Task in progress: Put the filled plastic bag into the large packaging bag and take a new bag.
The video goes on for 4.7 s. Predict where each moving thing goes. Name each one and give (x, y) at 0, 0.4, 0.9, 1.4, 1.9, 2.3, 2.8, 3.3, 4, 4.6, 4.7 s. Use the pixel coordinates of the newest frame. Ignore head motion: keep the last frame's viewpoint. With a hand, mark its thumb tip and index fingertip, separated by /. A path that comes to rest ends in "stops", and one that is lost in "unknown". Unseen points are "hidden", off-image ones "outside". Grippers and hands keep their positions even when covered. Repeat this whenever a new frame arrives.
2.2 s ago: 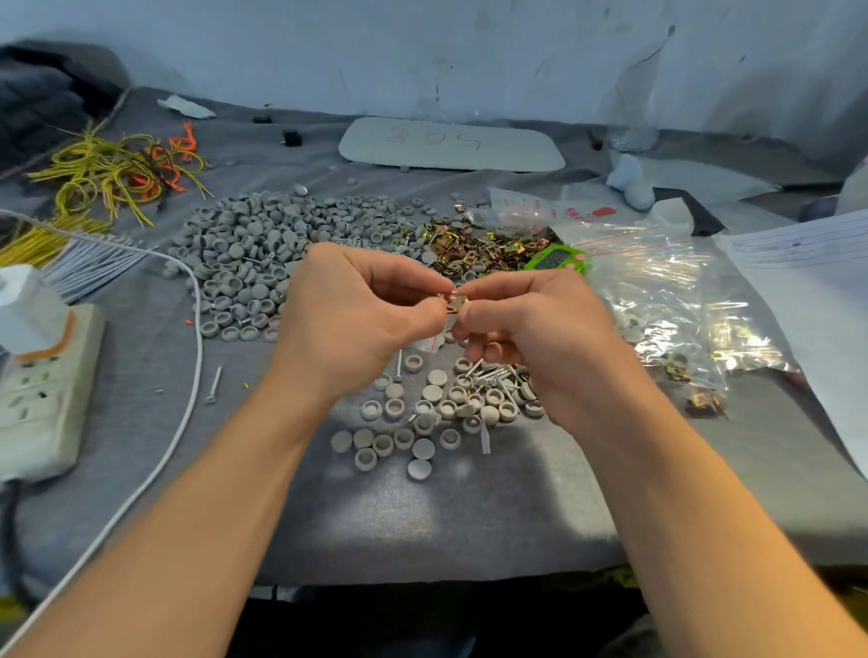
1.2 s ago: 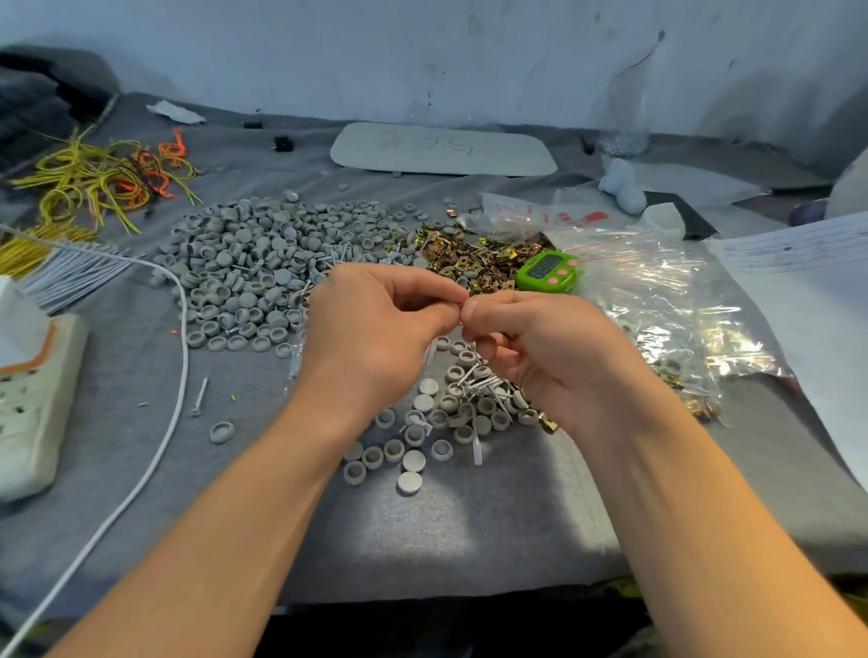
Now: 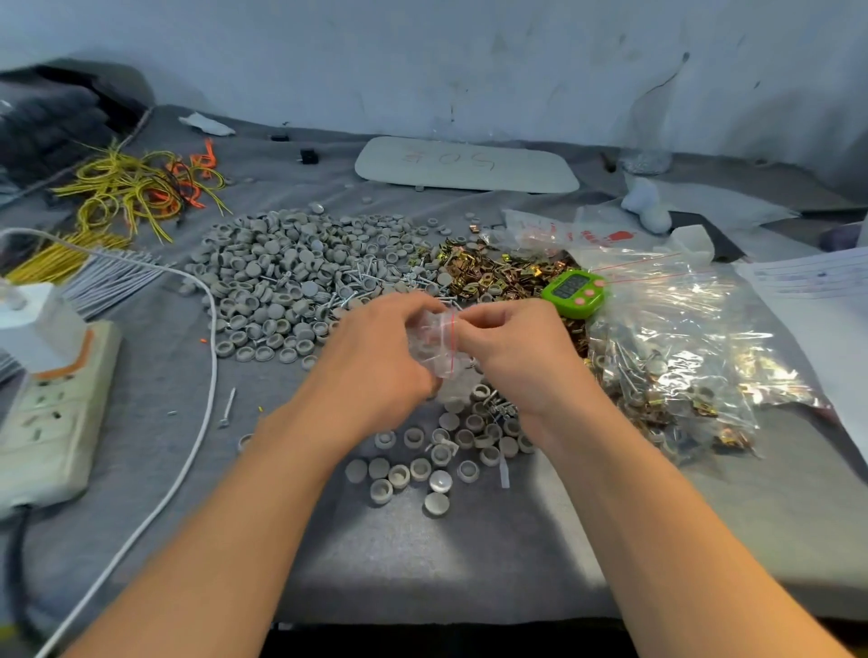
small clear zip bag with brass clips and hardware: (434, 345) (404, 315) (412, 338) (425, 336) (424, 334) (424, 345) (423, 348) (425, 345) (423, 301) (452, 281) (462, 278)
left hand: (433, 373)/(450, 308) (433, 327)/(426, 289) (426, 318)/(464, 252) (398, 264)/(415, 274) (394, 266)/(397, 270) (435, 299)/(424, 288) (441, 294)/(432, 289) (412, 275)/(415, 282) (419, 249)/(435, 267) (423, 338)/(434, 333) (436, 326)/(440, 322)
right hand: (437, 329)/(434, 335) (453, 286)/(442, 292) (424, 313)/(420, 266) (459, 308)/(477, 307) (470, 288)/(477, 292) (442, 301)/(452, 304) (424, 295)/(433, 295) (458, 290)/(464, 299) (363, 368)/(373, 315) (443, 312)/(424, 317) (433, 345)/(416, 331)

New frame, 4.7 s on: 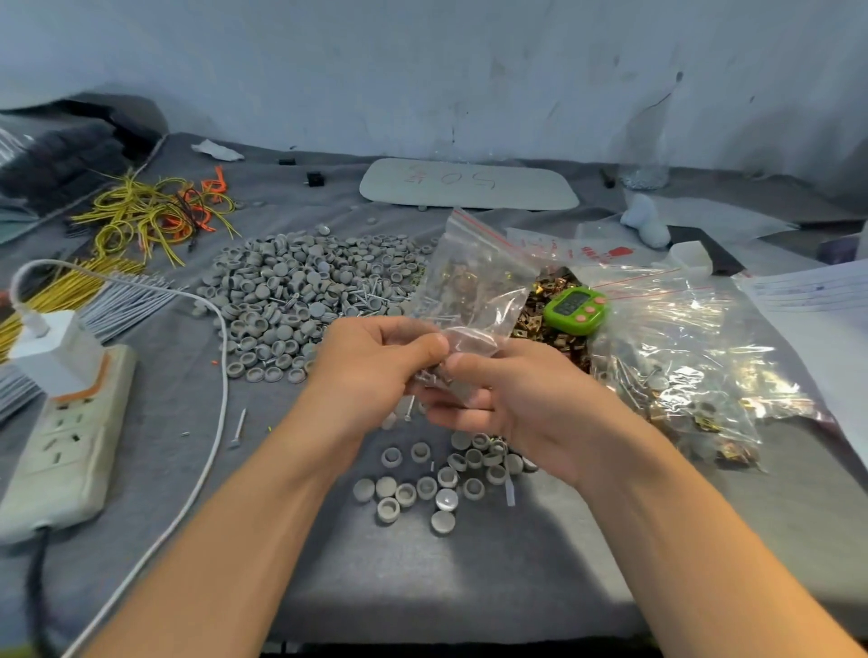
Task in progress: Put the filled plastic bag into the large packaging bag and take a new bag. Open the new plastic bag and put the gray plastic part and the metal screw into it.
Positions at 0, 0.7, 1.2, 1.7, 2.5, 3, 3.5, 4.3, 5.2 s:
small clear zip bag with brass clips and hardware: (468, 298) (647, 362) (662, 347) (676, 361) (685, 385) stops
small clear zip bag with red seal: hidden hidden hidden hidden (811, 375) outside (731, 328) (508, 290) (388, 329)
white paper sheet: (827, 339) (827, 339) (827, 339) (827, 339) (827, 339) outside outside outside hidden
left hand: (443, 346)/(447, 342) (622, 402)/(607, 327) (702, 434)/(704, 349) (731, 443)/(724, 354) (743, 430)/(739, 348) (742, 439)/(736, 361) (772, 361)/(723, 310) (536, 297)/(541, 325) (389, 348)/(390, 365)
right hand: (441, 365)/(423, 351) (657, 384)/(657, 360) (700, 385)/(732, 334) (749, 427)/(725, 365) outside/(866, 370) outside (732, 350)/(735, 353) (523, 323)/(522, 335) (370, 323)/(378, 346)

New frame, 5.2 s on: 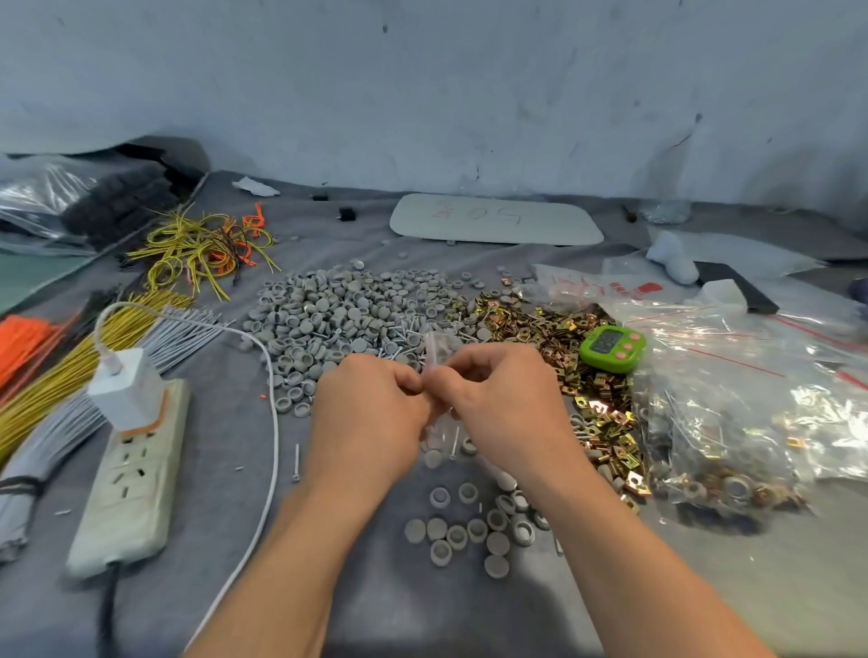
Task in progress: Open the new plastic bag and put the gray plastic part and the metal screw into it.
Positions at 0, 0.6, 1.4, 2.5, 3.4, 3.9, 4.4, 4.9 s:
small clear zip bag with red seal: (439, 373) (427, 356) (465, 372) (454, 368) (464, 376) (412, 365) (426, 366) (481, 401)
left hand: (439, 391)/(441, 409) (444, 399)/(457, 392) (436, 358)/(430, 385) (467, 403)/(486, 337) (460, 386)/(451, 306) (480, 417)/(508, 306) (474, 418)/(490, 304) (481, 457)/(514, 336)
right hand: (423, 368)/(431, 390) (433, 363)/(435, 393) (492, 346)/(506, 395) (500, 389)/(504, 388) (496, 421)/(470, 391) (481, 404)/(462, 384) (469, 405)/(455, 370) (489, 415)/(448, 375)

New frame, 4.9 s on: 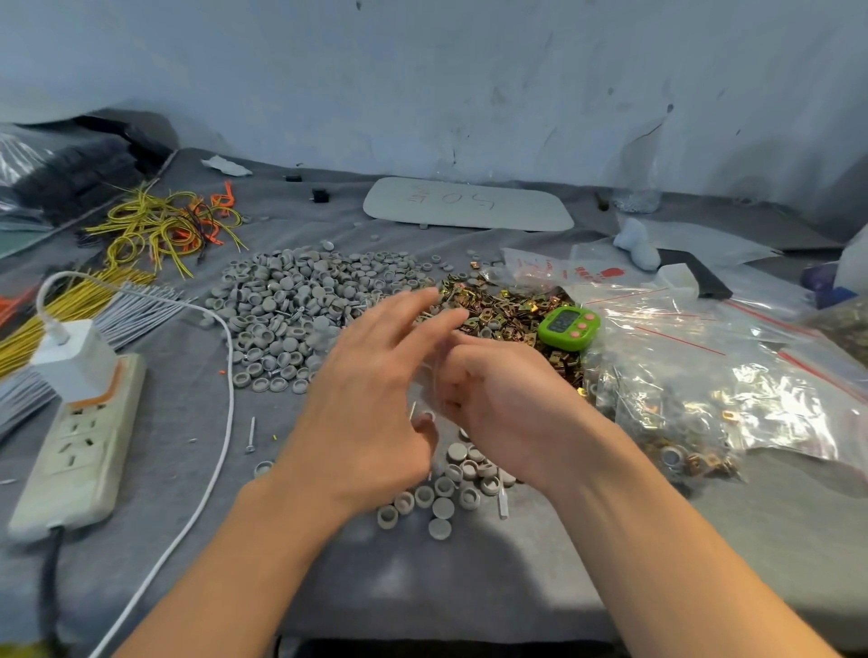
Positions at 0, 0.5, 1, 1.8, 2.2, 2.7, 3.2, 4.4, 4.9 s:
small clear zip bag with red seal: (429, 369) (395, 355) (393, 384) (410, 393) (428, 381) (354, 330) (421, 369) (416, 364) (434, 368)
metal screw: hidden hidden hidden hidden hidden hidden hidden (504, 399) (487, 321)
left hand: (428, 423)/(461, 305) (412, 397)/(390, 304) (412, 420)/(396, 323) (425, 449)/(419, 320) (443, 425)/(455, 318) (378, 329)/(362, 272) (431, 410)/(447, 322) (427, 397)/(439, 323) (455, 405)/(457, 326)
right hand: (437, 383)/(399, 344) (514, 332)/(497, 332) (540, 396)/(517, 395) (482, 354)/(475, 368) (426, 367)/(416, 361) (533, 394)/(517, 397) (479, 356)/(474, 357) (519, 394)/(503, 399) (481, 334)/(482, 331)

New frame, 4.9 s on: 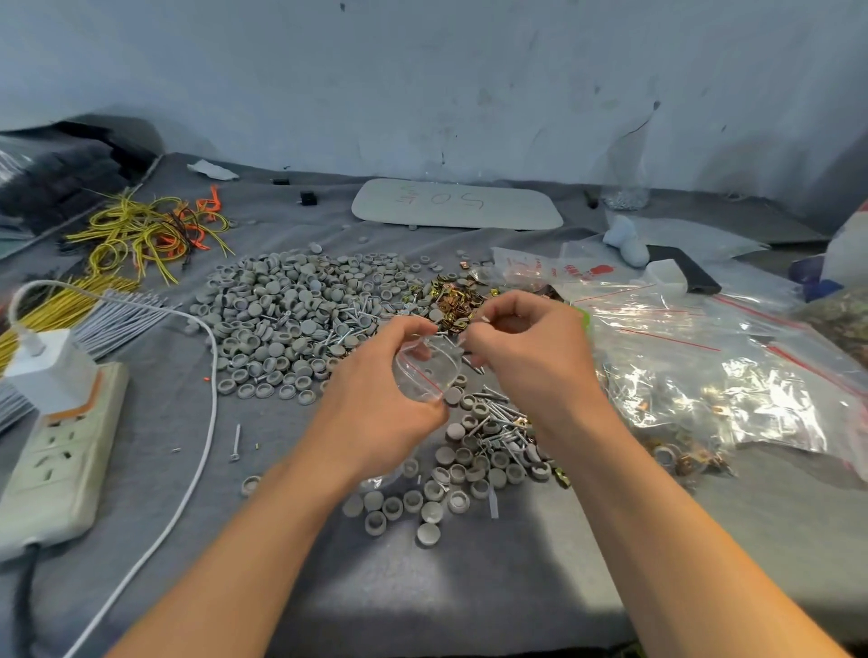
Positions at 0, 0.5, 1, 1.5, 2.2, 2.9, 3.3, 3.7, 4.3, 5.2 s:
small clear zip bag with red seal: (423, 372) (412, 366) (408, 358) (432, 381) (409, 358) (415, 357) (399, 349) (407, 355) (418, 346) (393, 315)
left hand: (444, 408)/(445, 329) (429, 394)/(426, 329) (414, 381)/(422, 322) (451, 404)/(457, 343) (427, 388)/(423, 323) (435, 388)/(426, 316) (419, 378)/(403, 306) (423, 386)/(412, 310) (441, 382)/(429, 305) (436, 332)/(439, 322)
right hand: (469, 336)/(470, 333) (487, 324)/(473, 321) (511, 385)/(499, 392) (446, 368)/(420, 358) (499, 378)/(491, 387) (461, 322)/(446, 312) (511, 409)/(505, 410) (504, 376)/(492, 380) (494, 324)/(476, 314) (417, 341)/(394, 342)

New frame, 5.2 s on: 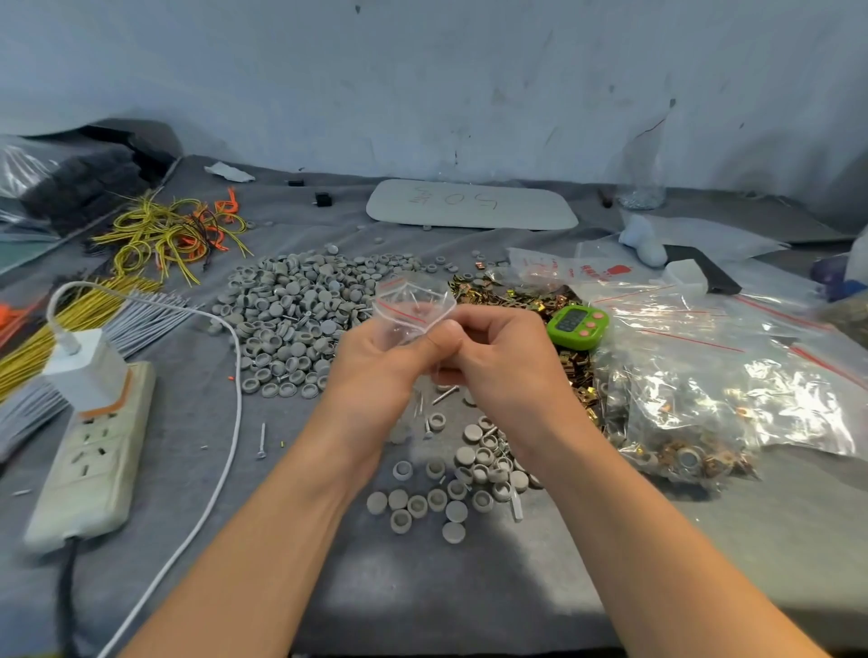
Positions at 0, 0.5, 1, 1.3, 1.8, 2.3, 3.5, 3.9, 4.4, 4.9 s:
small clear zip bag with red seal: (412, 315) (378, 354) (372, 357) (373, 353) (385, 363) (405, 365) (386, 365) (377, 339) (342, 325) (377, 352)
gray plastic cap: hidden hidden hidden hidden hidden hidden hidden (386, 431) (392, 416) (387, 321)
left hand: (456, 332)/(458, 322) (398, 371)/(376, 346) (404, 385)/(382, 341) (406, 381)/(381, 336) (422, 393)/(396, 343) (443, 403)/(432, 339) (414, 392)/(397, 342) (419, 362)/(395, 330) (390, 338)/(371, 318) (413, 375)/(395, 339)
right hand: (436, 341)/(413, 342) (484, 398)/(443, 389) (456, 405)/(452, 397) (466, 400)/(453, 400) (449, 337)/(438, 343) (415, 360)/(393, 358) (409, 331)/(408, 333) (437, 305)/(424, 314) (409, 417)/(395, 411) (406, 316)/(390, 315)

